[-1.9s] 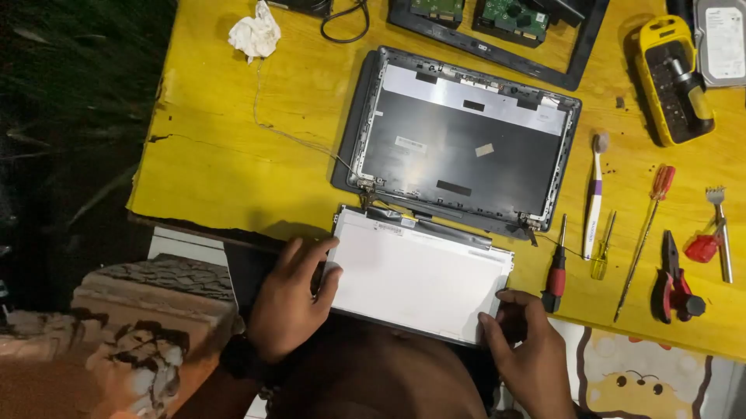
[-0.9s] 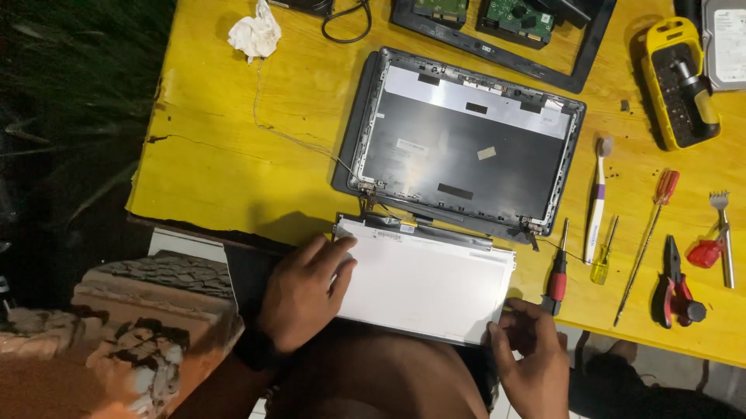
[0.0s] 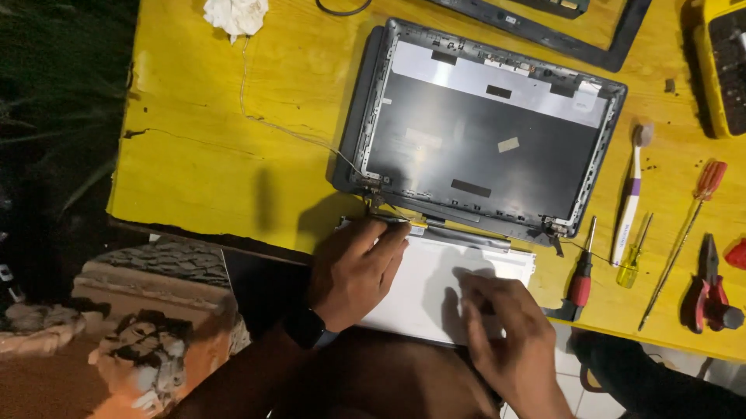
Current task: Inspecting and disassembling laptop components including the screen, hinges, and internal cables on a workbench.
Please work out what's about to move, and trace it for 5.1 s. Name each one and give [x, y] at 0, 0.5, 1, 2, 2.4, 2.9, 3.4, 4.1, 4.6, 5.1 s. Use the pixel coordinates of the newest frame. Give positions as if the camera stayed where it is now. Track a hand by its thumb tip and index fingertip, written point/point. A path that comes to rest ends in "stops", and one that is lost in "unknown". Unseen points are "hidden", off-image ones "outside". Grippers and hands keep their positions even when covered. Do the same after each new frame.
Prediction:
laptop LCD panel: [429, 282] [425, 269] [421, 257] [409, 244] [411, 247] [403, 246] [393, 246] stops
left hand: [405, 242]/[410, 227] [398, 236]/[408, 227] [398, 235]/[401, 229] [390, 229]/[396, 237] [392, 234]/[391, 243] [388, 230]/[403, 224] [391, 235]/[392, 234] [391, 232]/[393, 237] [395, 232]/[392, 236] [391, 231]/[398, 234]
right hand: [468, 302]/[466, 278] [423, 272]/[427, 233] [466, 303]/[451, 272] [404, 266]/[400, 241] [412, 280]/[408, 243] [448, 255]/[443, 229] [454, 240]/[432, 205] [427, 241]/[425, 217] [413, 259]/[422, 235] [435, 252]/[422, 230]

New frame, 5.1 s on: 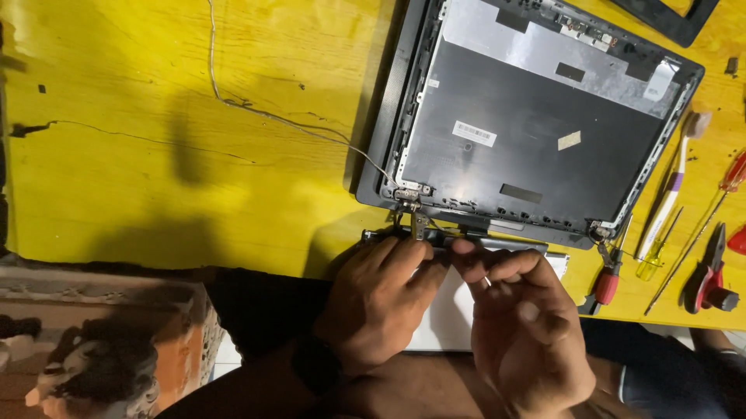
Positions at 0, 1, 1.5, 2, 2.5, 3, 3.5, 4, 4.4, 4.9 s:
laptop LCD panel: [457, 294] [462, 297] [465, 340] [464, 335] [444, 276] [392, 210] [418, 214] [410, 212] [423, 216] [414, 211]
left hand: [438, 260]/[445, 263] [373, 359]/[340, 311] outside/[380, 386] [416, 387]/[398, 308] [411, 252]/[403, 135] [347, 188]/[341, 107] [382, 246]/[399, 126] [375, 234]/[368, 149] [392, 241]/[393, 146] [381, 232]/[382, 151]
right hand: [528, 315]/[497, 276] [557, 319]/[567, 291] [561, 331]/[569, 296] [549, 375]/[537, 293] [438, 370]/[434, 356] [522, 318]/[517, 310] [506, 193]/[519, 173] [499, 194]/[521, 177] [506, 186]/[515, 170] [506, 188]/[539, 176]

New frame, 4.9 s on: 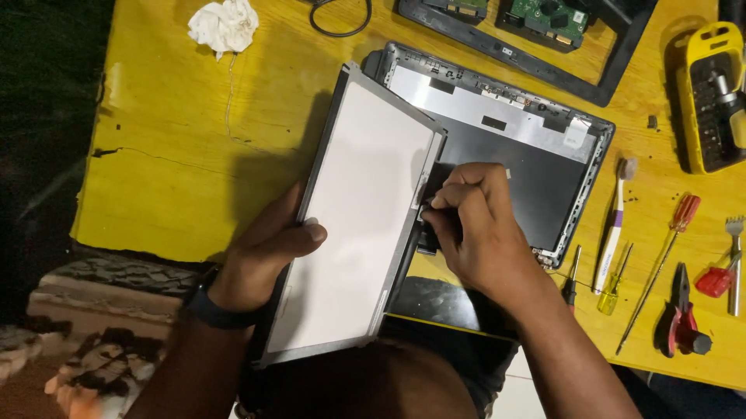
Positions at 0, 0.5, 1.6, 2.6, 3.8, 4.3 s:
left hand: [321, 232]/[335, 177] [326, 237]/[345, 166] [315, 223]/[340, 157] [318, 215]/[336, 146] [312, 212]/[320, 149] [312, 209]/[317, 148]
right hand: [434, 210]/[447, 197] [431, 211]/[447, 207] [453, 216]/[448, 202] [426, 216]/[434, 209] [451, 218]/[432, 229] [441, 225]/[432, 230]

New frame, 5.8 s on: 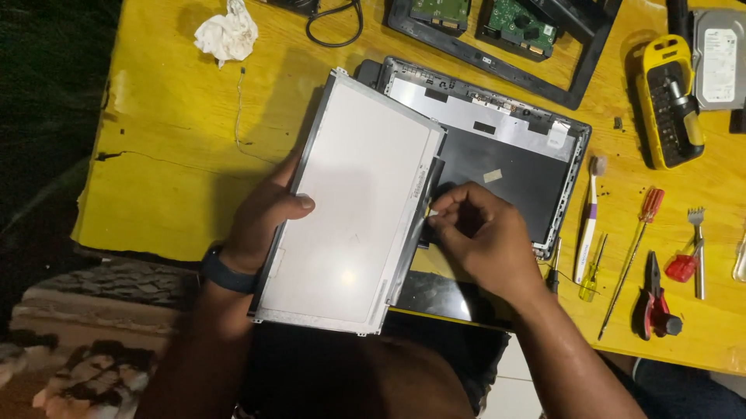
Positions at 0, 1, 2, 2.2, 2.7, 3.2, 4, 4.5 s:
laptop LCD panel: [350, 207] [357, 206] [354, 206] [352, 201] [355, 206] [351, 203] [291, 194] [406, 280]
left hand: [321, 195]/[318, 128] [327, 196]/[323, 131] [322, 203]/[320, 139] [321, 195]/[314, 130] [321, 207]/[322, 138] [314, 200]/[312, 130] [202, 195]/[224, 125] [325, 320]/[360, 237]
right hand: [432, 225]/[434, 209] [442, 216]/[446, 204] [440, 219]/[443, 207] [441, 219]/[443, 207] [441, 210]/[447, 204] [437, 213]/[445, 204] [450, 297]/[443, 285] [462, 298]/[443, 288]

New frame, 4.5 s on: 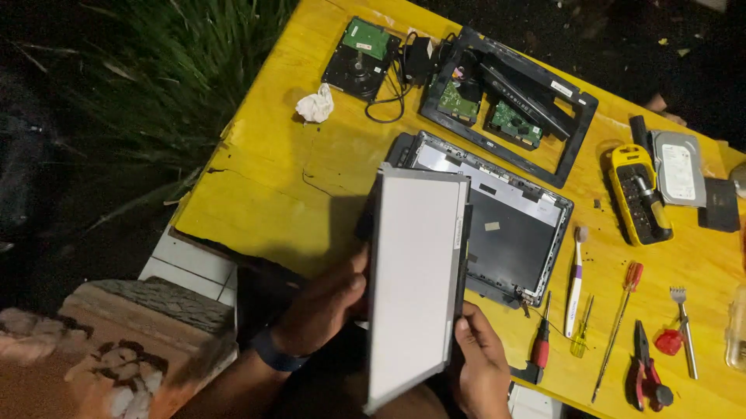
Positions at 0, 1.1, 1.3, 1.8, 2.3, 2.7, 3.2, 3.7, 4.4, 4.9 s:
laptop LCD panel: [417, 279] [532, 116] [533, 103] [527, 107] stops
display cable with connector: [435, 238] [435, 238] [435, 238] [435, 238] [435, 238] [434, 240] [414, 263] [406, 268] [414, 276] [414, 273]
left hand: [359, 273]/[388, 235] [452, 39]/[462, 37] [461, 37]/[469, 60] [477, 74]/[474, 49] [387, 212]/[403, 182] [378, 248]/[382, 232] [367, 232]/[378, 235] [367, 231]/[386, 231] [376, 252]/[384, 234] [373, 247]/[380, 233]
right hand: [462, 320]/[447, 311] [600, 188]/[582, 187] [603, 152]/[597, 146] [592, 151]/[597, 143] [558, 268]/[559, 243] [448, 257]/[459, 230] [429, 280]/[427, 275] [408, 287]/[406, 282] [426, 295]/[425, 279] [428, 293]/[427, 274]

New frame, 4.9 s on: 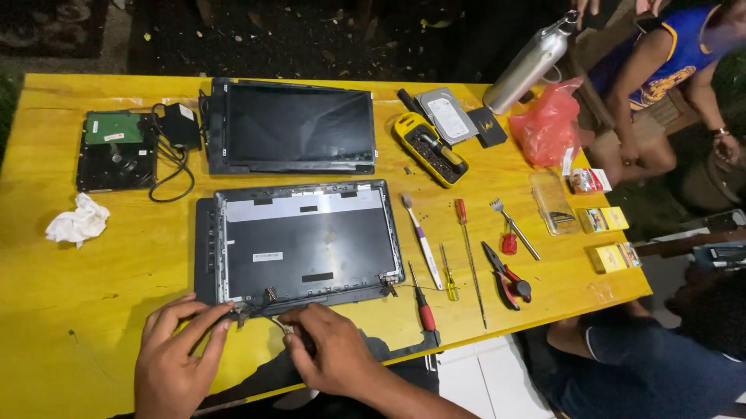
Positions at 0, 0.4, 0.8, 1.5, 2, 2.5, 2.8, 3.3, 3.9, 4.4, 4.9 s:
laptop lid with hinges: [308, 242] [308, 242] [308, 242] [308, 242] [308, 242] [309, 237] [314, 235] [336, 244] [338, 250] [338, 246] [329, 251]
laptop keyboard palmrest: [291, 250] [291, 250] [291, 250] [291, 250] [291, 250] [291, 250] [291, 250] [292, 243] [294, 246] [290, 244] [235, 273]
small yellow screwdriver: [449, 277] [449, 277] [449, 277] [449, 277] [475, 280] [376, 322] [349, 320] [355, 315] [360, 318] [362, 316] [360, 325]
left hand: [225, 325]/[226, 307] [225, 323]/[225, 305] [224, 323]/[227, 303] [224, 322]/[228, 305] [201, 291]/[211, 273] [207, 211]/[207, 207] [228, 224]/[209, 214] [205, 210]/[199, 188] [210, 218]/[200, 205] [207, 207]/[187, 224] [128, 253]/[137, 239]
right hand: [290, 338]/[284, 320] [311, 319]/[307, 315] [317, 321]/[310, 311] [455, 302]/[471, 282] [479, 284]/[479, 271] [381, 330]/[382, 325] [350, 318]/[343, 320] [344, 307]/[346, 296] [352, 310]/[353, 301] [356, 311]/[360, 300] [352, 314]/[356, 306]

